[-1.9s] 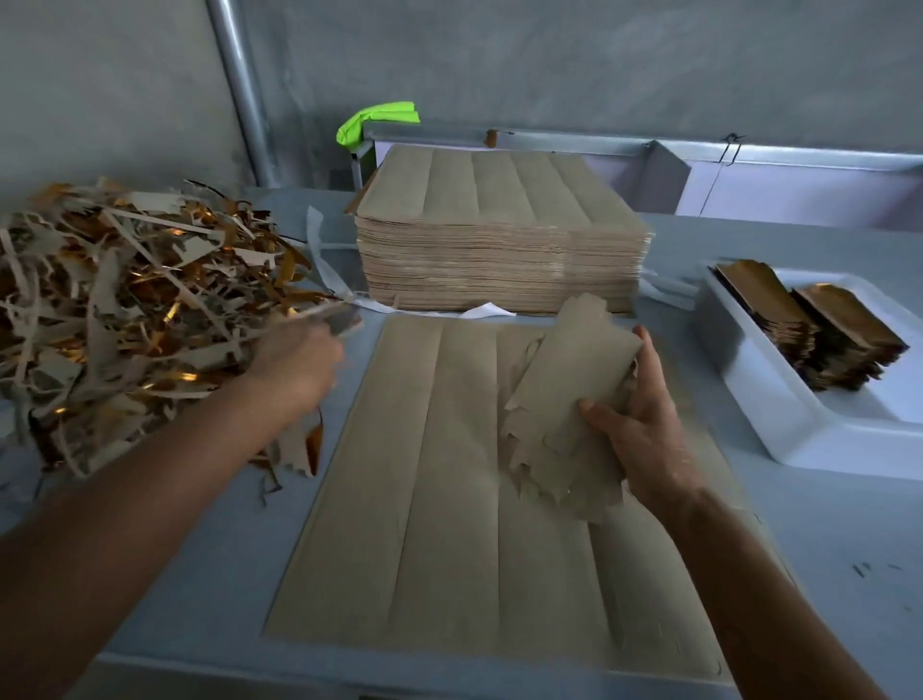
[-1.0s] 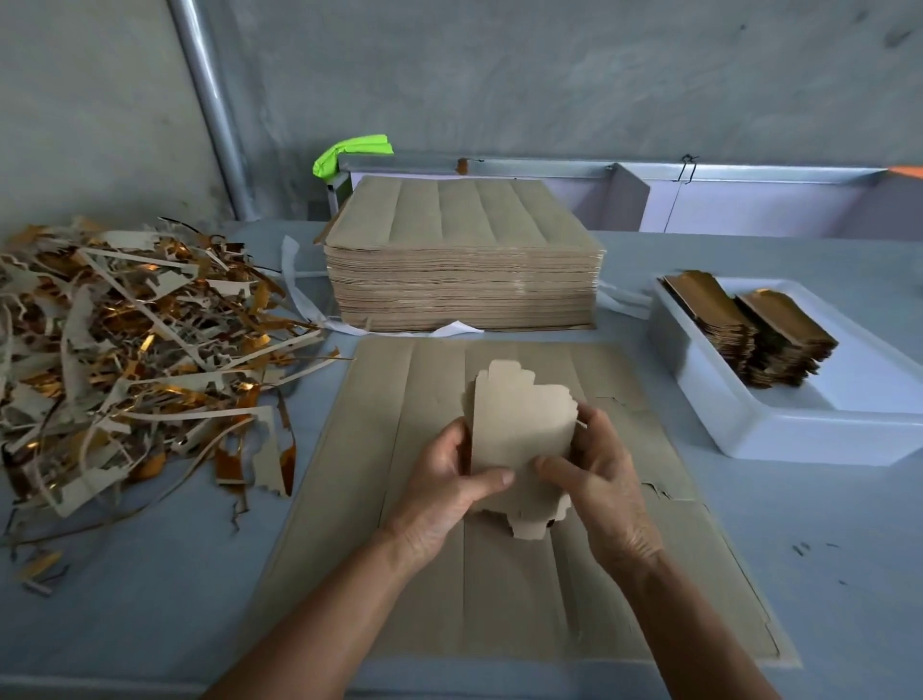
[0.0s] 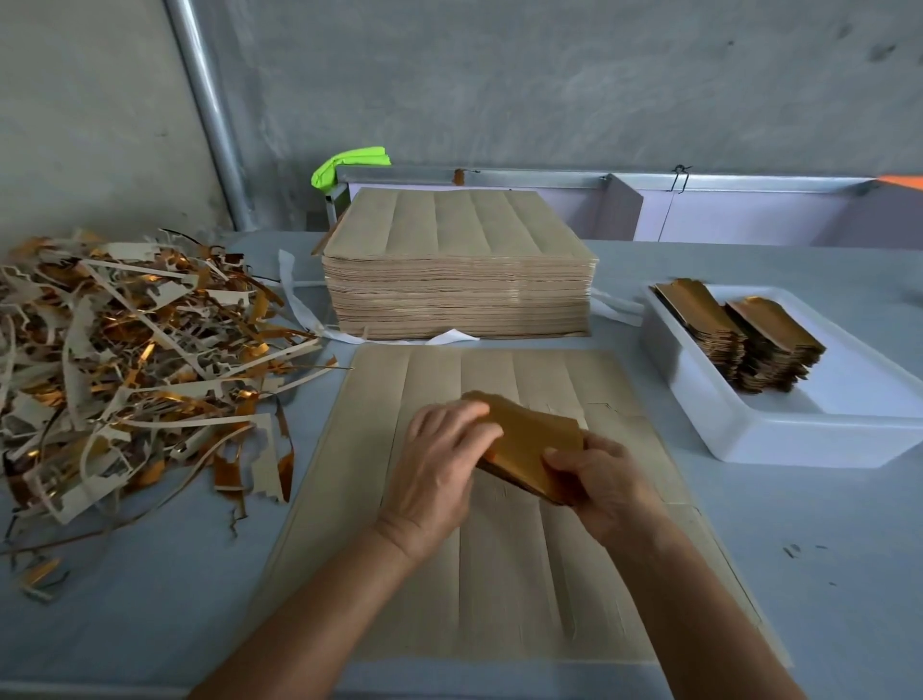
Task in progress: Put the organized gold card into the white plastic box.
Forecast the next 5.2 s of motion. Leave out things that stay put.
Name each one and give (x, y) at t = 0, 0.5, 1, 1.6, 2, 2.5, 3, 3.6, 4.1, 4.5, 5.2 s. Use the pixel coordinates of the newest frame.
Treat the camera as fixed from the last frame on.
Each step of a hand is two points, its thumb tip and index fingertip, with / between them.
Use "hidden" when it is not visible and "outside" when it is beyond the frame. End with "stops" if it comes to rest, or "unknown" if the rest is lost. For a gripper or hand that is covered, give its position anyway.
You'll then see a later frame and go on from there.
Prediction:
stack of die-cut gold cards: (525, 445) (502, 465) (505, 478) (507, 476) (506, 474) (499, 424) (551, 445) (668, 368) (777, 307) (796, 299) (777, 312)
left hand: (456, 452)/(491, 433) (476, 451)/(469, 425) (485, 419)/(471, 431) (460, 421)/(468, 451) (495, 446)/(478, 442) (471, 429)/(458, 419) (517, 418)/(527, 439) (646, 370)/(651, 382) (759, 324)/(752, 309) (779, 318)/(765, 303) (791, 341)/(777, 338)
right hand: (540, 455)/(548, 432) (538, 467)/(535, 454) (567, 434)/(549, 463) (573, 425)/(569, 479) (572, 425)/(564, 478) (562, 429)/(561, 424) (570, 438)/(562, 424) (693, 394)/(698, 380) (809, 342)/(816, 324) (834, 321)/(838, 302) (829, 340)/(809, 334)

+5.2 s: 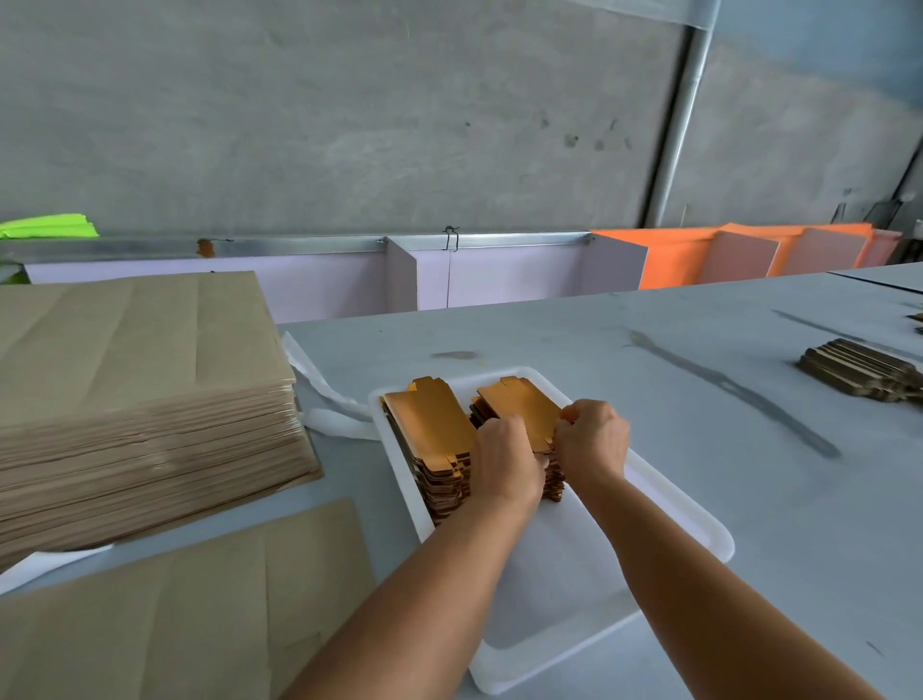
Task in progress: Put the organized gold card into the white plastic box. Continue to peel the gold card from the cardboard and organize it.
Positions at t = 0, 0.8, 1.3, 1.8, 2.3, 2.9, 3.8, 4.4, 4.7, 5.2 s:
large die-cut cardboard sheet: (180, 628) (180, 628) (180, 628) (180, 628) (180, 628) (180, 628) (180, 628) (180, 628) outside outside
left hand: (542, 448)/(527, 448) (524, 445)/(523, 439) (228, 600)/(245, 570) outside outside unknown
right hand: (578, 433)/(560, 426) (561, 432)/(549, 441) (402, 519)/(396, 539) outside outside outside outside outside outside outside

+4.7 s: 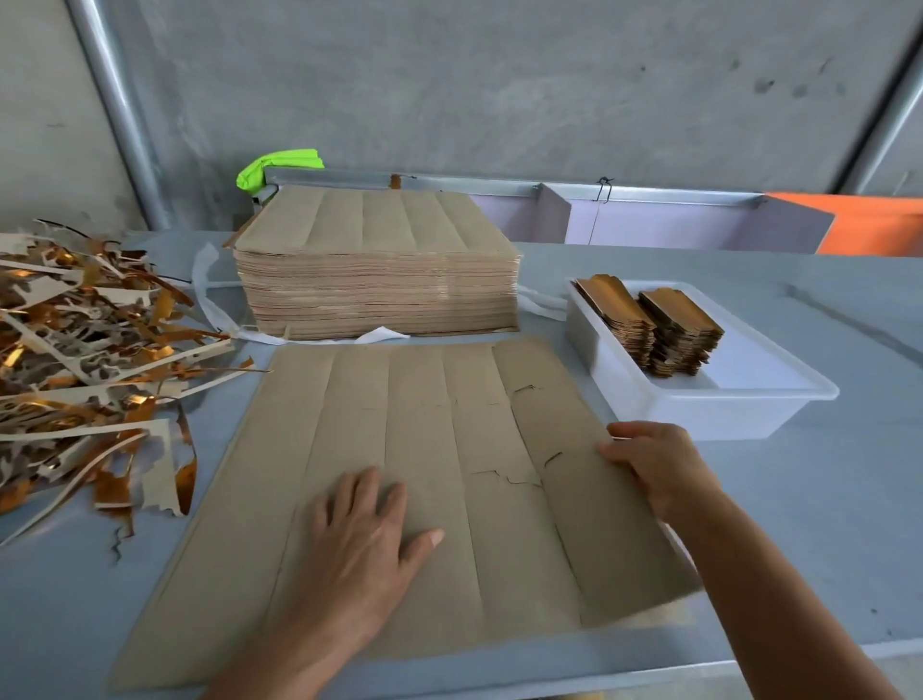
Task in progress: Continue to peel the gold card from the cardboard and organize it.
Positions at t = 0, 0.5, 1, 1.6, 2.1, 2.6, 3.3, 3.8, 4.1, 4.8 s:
large die-cut cardboard sheet: (418, 479) (411, 472) (411, 475) (410, 474) (409, 478) (391, 474) (386, 476) (389, 473) (389, 474) (377, 470)
bunch of brown-backed gold cards: hidden hidden hidden hidden hidden hidden (534, 501) (557, 513) (552, 505) (594, 463)
left hand: (436, 527)/(398, 512) (593, 443)/(540, 469) (568, 442)/(542, 478) (503, 464)/(513, 485) (546, 438)/(539, 478) (537, 409)/(521, 448) (497, 439)/(507, 452) (563, 449)/(537, 468) (519, 442)/(522, 465) (478, 415)/(491, 422)
right hand: (600, 453)/(598, 436) (548, 426)/(545, 431) (574, 418)/(561, 439) (592, 418)/(588, 418) (566, 448)/(583, 453) (513, 474)/(500, 459) (518, 487)/(530, 454) (515, 475)/(525, 480) (531, 473)/(527, 487) (624, 440)/(621, 383)

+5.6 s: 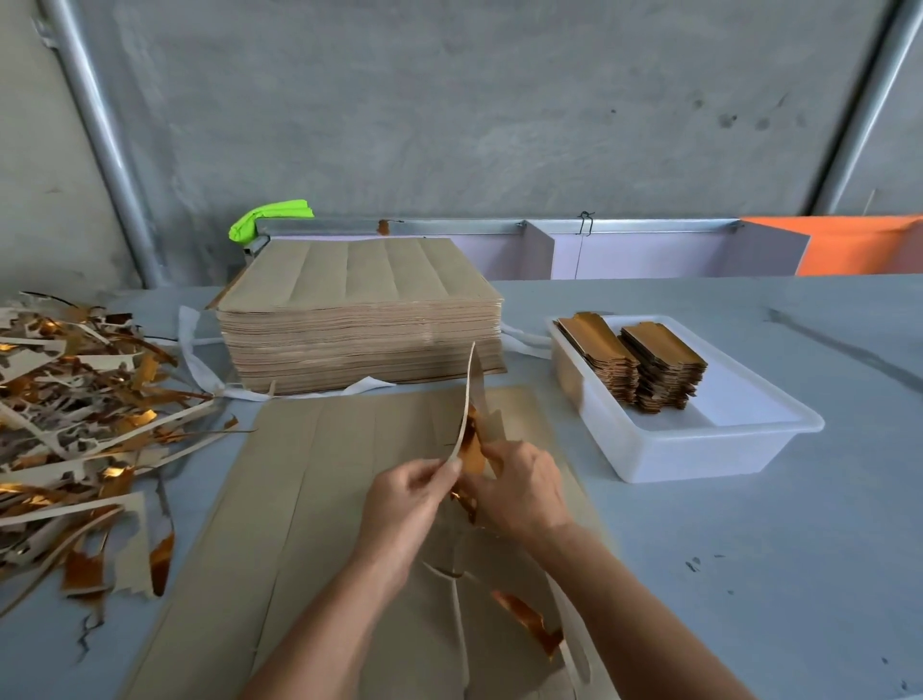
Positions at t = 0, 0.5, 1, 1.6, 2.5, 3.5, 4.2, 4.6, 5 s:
large die-cut cardboard sheet: (361, 531) (368, 524) (364, 515) (367, 521) (367, 496) (362, 476) (367, 468) (364, 470) (369, 484)
bunch of brown-backed gold cards: (485, 462) (489, 452) (499, 461) (511, 457) (512, 425) (520, 364) (499, 409) (505, 387) (528, 392)
left hand: (452, 459)/(460, 471) (451, 466)/(464, 460) (465, 471)/(478, 486) (461, 462)/(471, 480) (503, 407)/(478, 413) (450, 389)/(459, 405) (464, 397)/(464, 401) (433, 387)/(443, 395) (387, 421)/(396, 427)
right hand: (454, 462)/(470, 470) (475, 453)/(481, 449) (471, 457)/(482, 472) (500, 453)/(496, 472) (504, 424)/(508, 428) (527, 362)/(511, 355) (476, 368)/(480, 393) (521, 380)/(517, 387) (537, 387)/(544, 379)

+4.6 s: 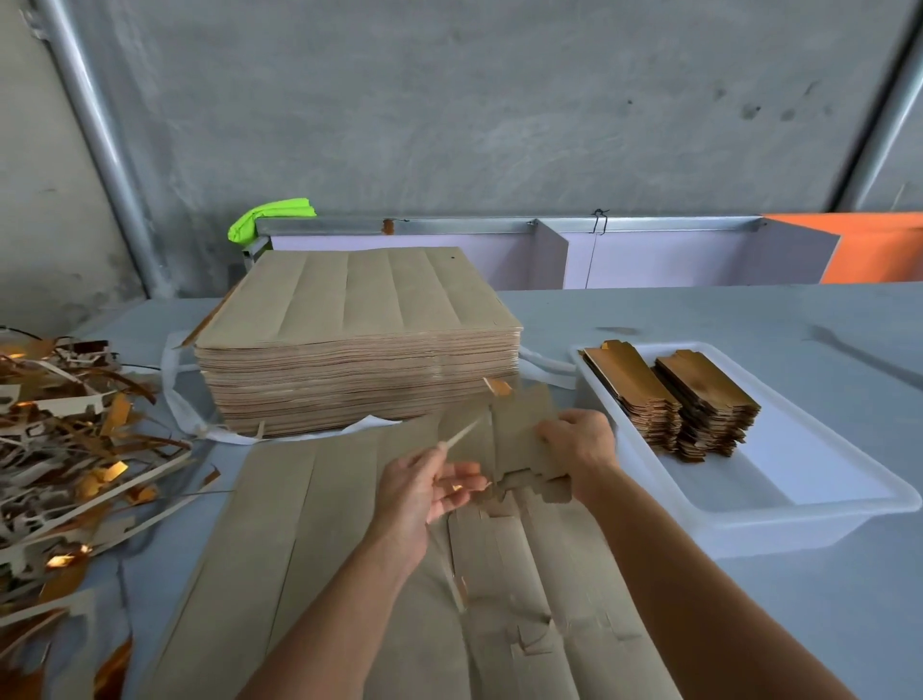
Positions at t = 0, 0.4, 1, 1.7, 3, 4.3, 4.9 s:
large die-cut cardboard sheet: (361, 563) (368, 571) (361, 559) (361, 555) (375, 582) (366, 585) (374, 590)
bunch of brown-backed gold cards: (528, 440) (555, 449) (496, 448) (509, 477) (598, 468) (603, 526) (614, 496)
left hand: (444, 446)/(456, 457) (389, 483)/(400, 495) (446, 494)/(465, 479) (439, 449)/(447, 475) (479, 521)/(506, 489) (553, 613)/(546, 538) (528, 544)/(525, 526)
right hand: (546, 432)/(542, 441) (566, 442)/(574, 433) (474, 412)/(487, 425) (507, 436)/(507, 443) (626, 437)/(605, 423) (615, 518)/(597, 492) (634, 497)/(605, 470)

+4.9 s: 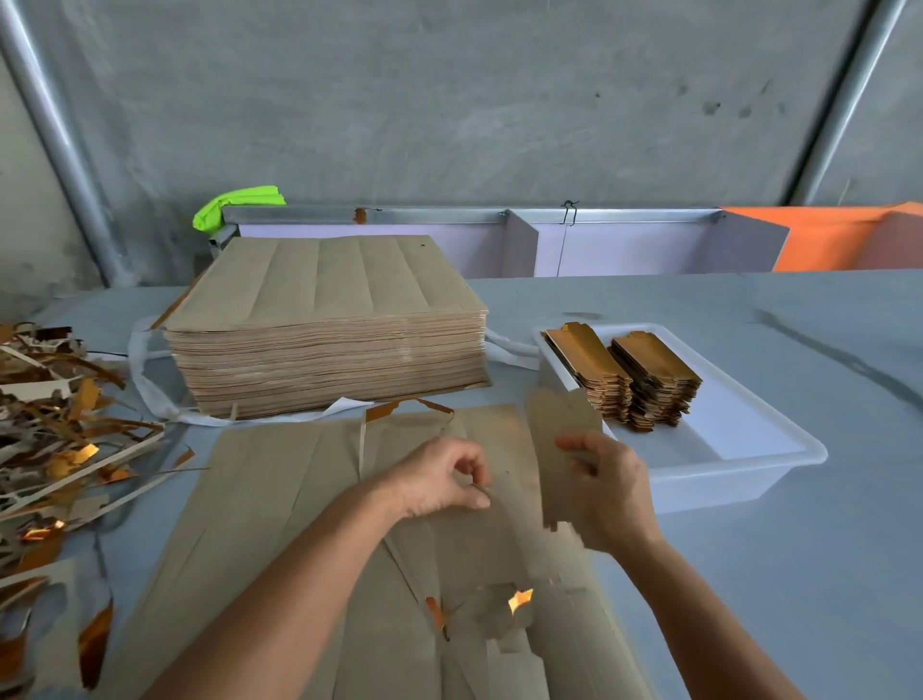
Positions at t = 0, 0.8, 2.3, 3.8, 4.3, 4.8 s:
large die-cut cardboard sheet: (346, 548) (332, 566) (314, 614) (247, 639) (259, 657) (272, 640)
bunch of brown-backed gold cards: (567, 459) (506, 467) (508, 639) (622, 465) (511, 609) (487, 637)
left hand: (489, 504)/(485, 486) (508, 554)/(462, 507) (395, 429)/(421, 448) (417, 617)/(434, 651) (399, 587)/(408, 649) (391, 582)/(388, 646)
right hand: (584, 459)/(559, 436) (533, 443)/(521, 452) (423, 542)/(467, 589) (648, 467)/(660, 445) (440, 560)/(483, 590) (471, 610)/(470, 614)

